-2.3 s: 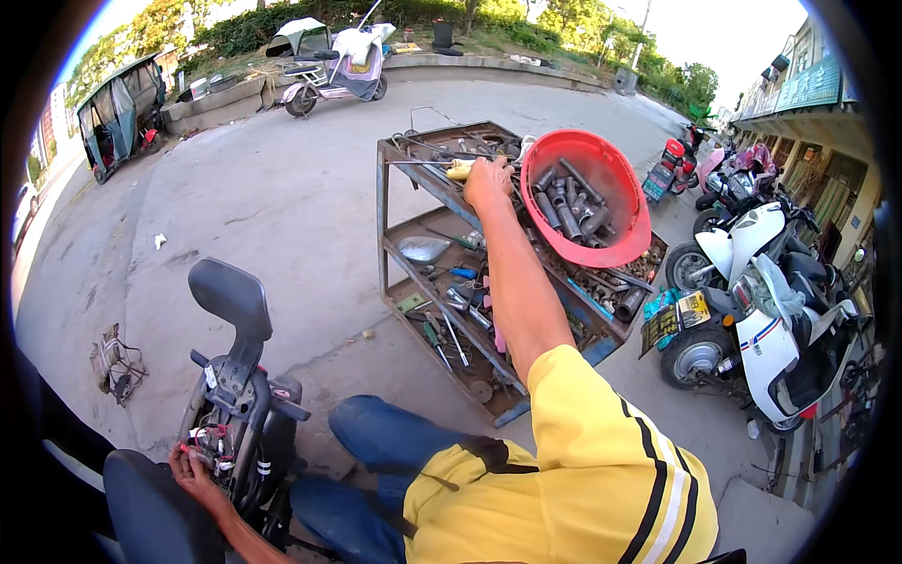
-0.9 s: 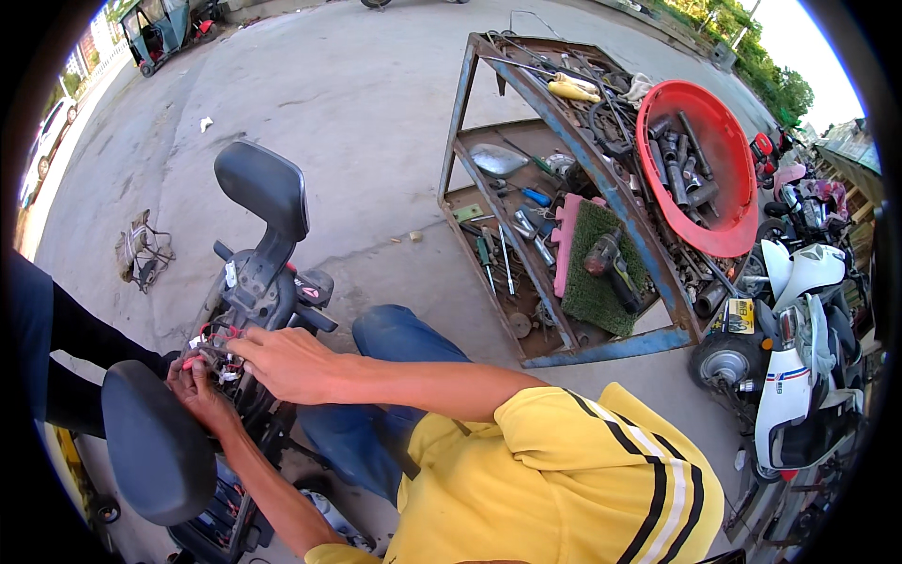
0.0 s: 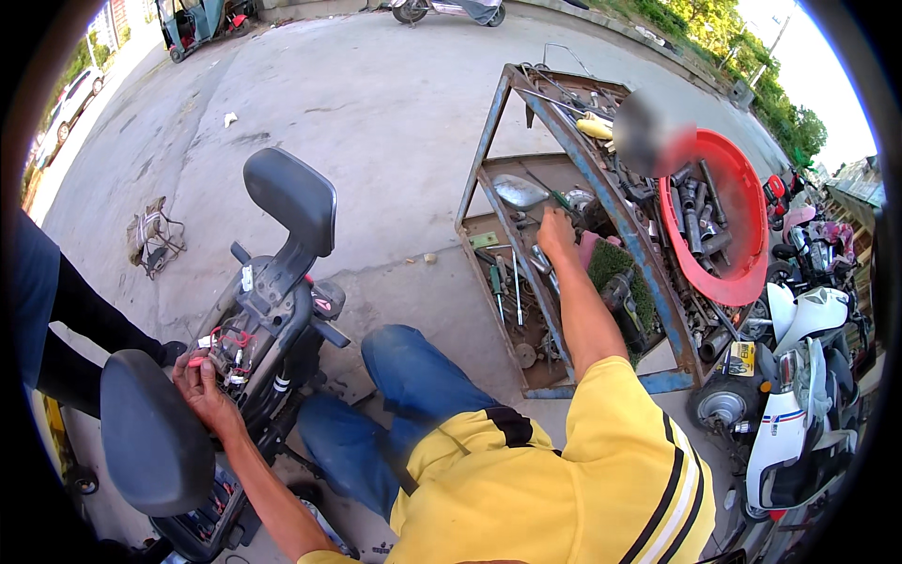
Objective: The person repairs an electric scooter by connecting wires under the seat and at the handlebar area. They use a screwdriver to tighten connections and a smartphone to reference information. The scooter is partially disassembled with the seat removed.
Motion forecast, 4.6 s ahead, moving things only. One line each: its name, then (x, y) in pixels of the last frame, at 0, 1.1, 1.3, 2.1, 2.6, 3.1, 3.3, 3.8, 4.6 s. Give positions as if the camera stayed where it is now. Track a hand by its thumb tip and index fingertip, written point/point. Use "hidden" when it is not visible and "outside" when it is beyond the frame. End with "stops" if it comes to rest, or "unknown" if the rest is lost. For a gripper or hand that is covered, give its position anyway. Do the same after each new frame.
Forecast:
blue-handled screwdriver: hidden (466, 228) (256, 366) (228, 364) (229, 368) (228, 367) (227, 370) (236, 331) (235, 359)
red wire connector: (196, 361) (203, 335) (200, 370) (204, 360) stops
left hand: (202, 364)/(186, 356) (211, 337)/(193, 321) (207, 366)/(190, 355) (207, 361)/(195, 350) stops
right hand: (541, 223)/(542, 214) (465, 243)/(462, 217) (280, 376)/(250, 356) (245, 370)/(225, 358) (249, 381)/(225, 366) (247, 380)/(226, 366) (242, 382)/(224, 365) (239, 337)/(228, 325) (252, 369)/(231, 357)

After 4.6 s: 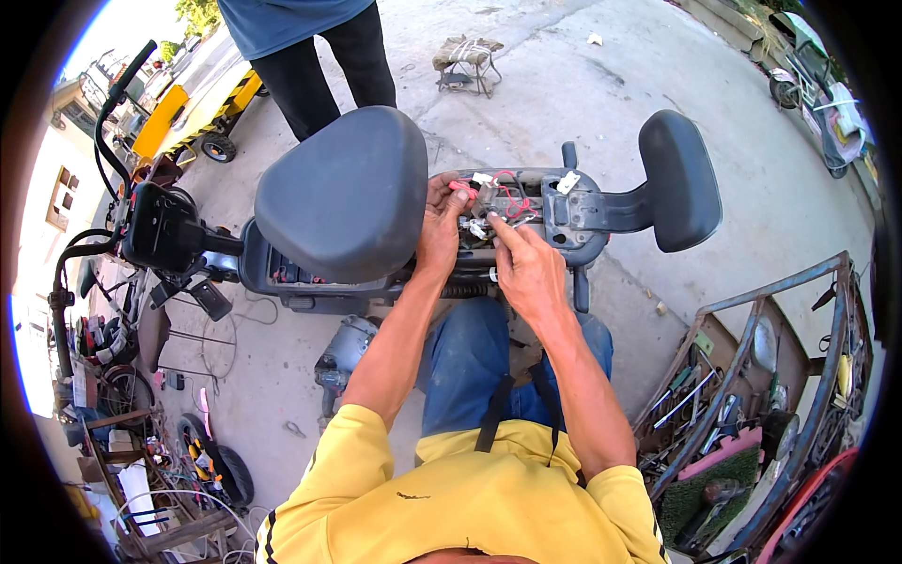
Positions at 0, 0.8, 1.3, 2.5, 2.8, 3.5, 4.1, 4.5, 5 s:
blue-handled screwdriver: (495, 221) (489, 218) (504, 204) (527, 184) stops
red wire connector: (464, 189) (464, 190) (469, 191) (481, 183) (491, 188) stops
left hand: (461, 189)/(457, 176) (463, 192)/(460, 177) (468, 193)/(468, 176) (472, 189)/(473, 179) (484, 196)/(484, 186) (494, 201)/(490, 187) (485, 196)/(483, 185) stops
right hand: (500, 244)/(494, 218) (495, 240)/(493, 215) (526, 213)/(504, 207) (498, 182)/(501, 173) (499, 188)/(496, 188) (499, 190)/(498, 192) (499, 186)/(498, 194) (500, 180)/(500, 187) (499, 187)/(501, 179)

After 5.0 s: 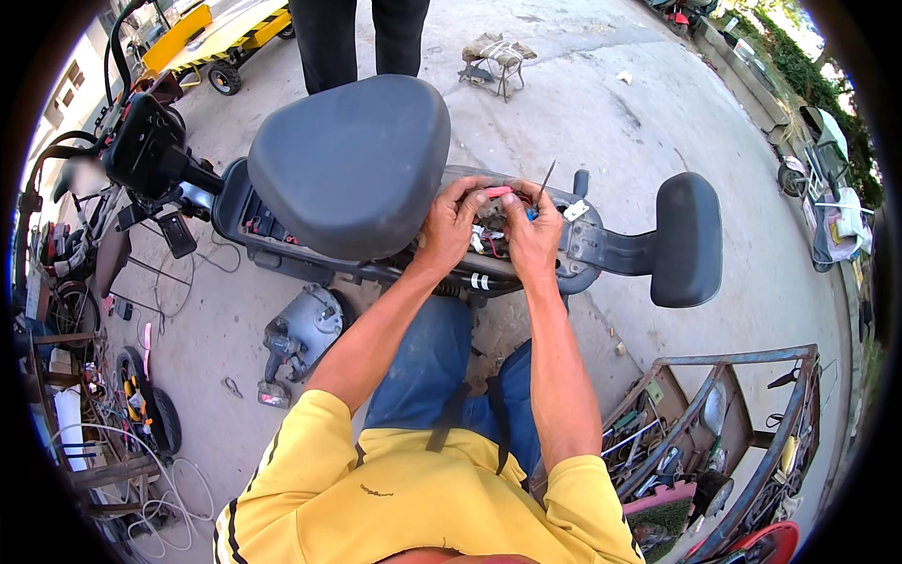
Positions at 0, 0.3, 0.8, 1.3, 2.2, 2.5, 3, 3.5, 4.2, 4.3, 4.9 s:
blue-handled screwdriver: (536, 206) (536, 206) (535, 206) (531, 209) (535, 208) (540, 205) (562, 211) (564, 208) (556, 223) stops
left hand: (486, 195)/(488, 184) (484, 197)/(483, 187) (485, 199)/(481, 188) (484, 203)/(480, 195) (493, 200)/(493, 185) (492, 204)/(495, 189) (500, 200)/(504, 191) (501, 203)/(502, 193) (495, 206)/(495, 202) stops
right hand: (506, 196)/(509, 187) (509, 195)/(511, 188) (509, 196)/(510, 190) (502, 204)/(506, 191) (518, 196)/(514, 184) (540, 207)/(537, 191) (524, 207)/(540, 214) (521, 205)/(540, 214) (525, 225)/(531, 225) stops

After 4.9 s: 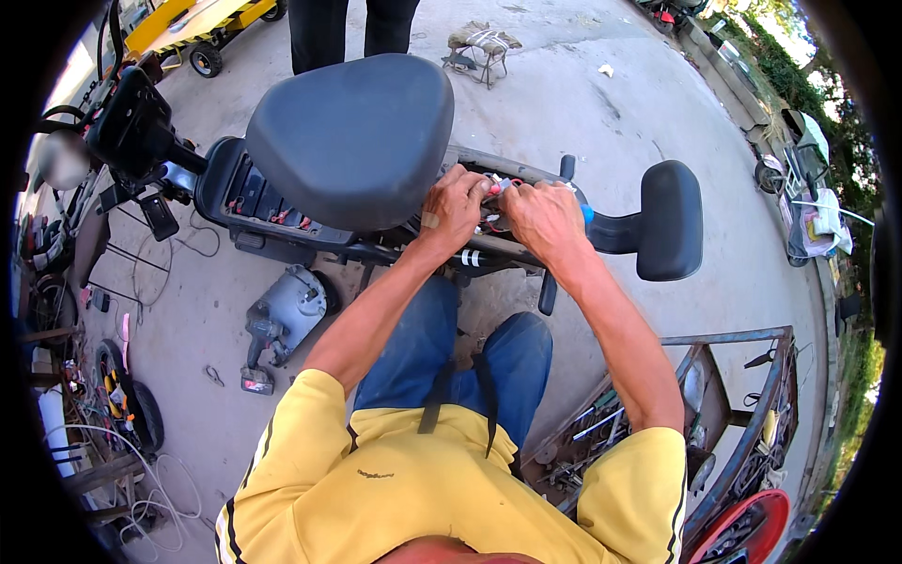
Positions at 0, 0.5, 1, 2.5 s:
blue-handled screwdriver: (547, 203) (526, 189) (518, 185) (529, 196)
right hand: (514, 205)/(522, 209) (493, 176)/(499, 173) stops

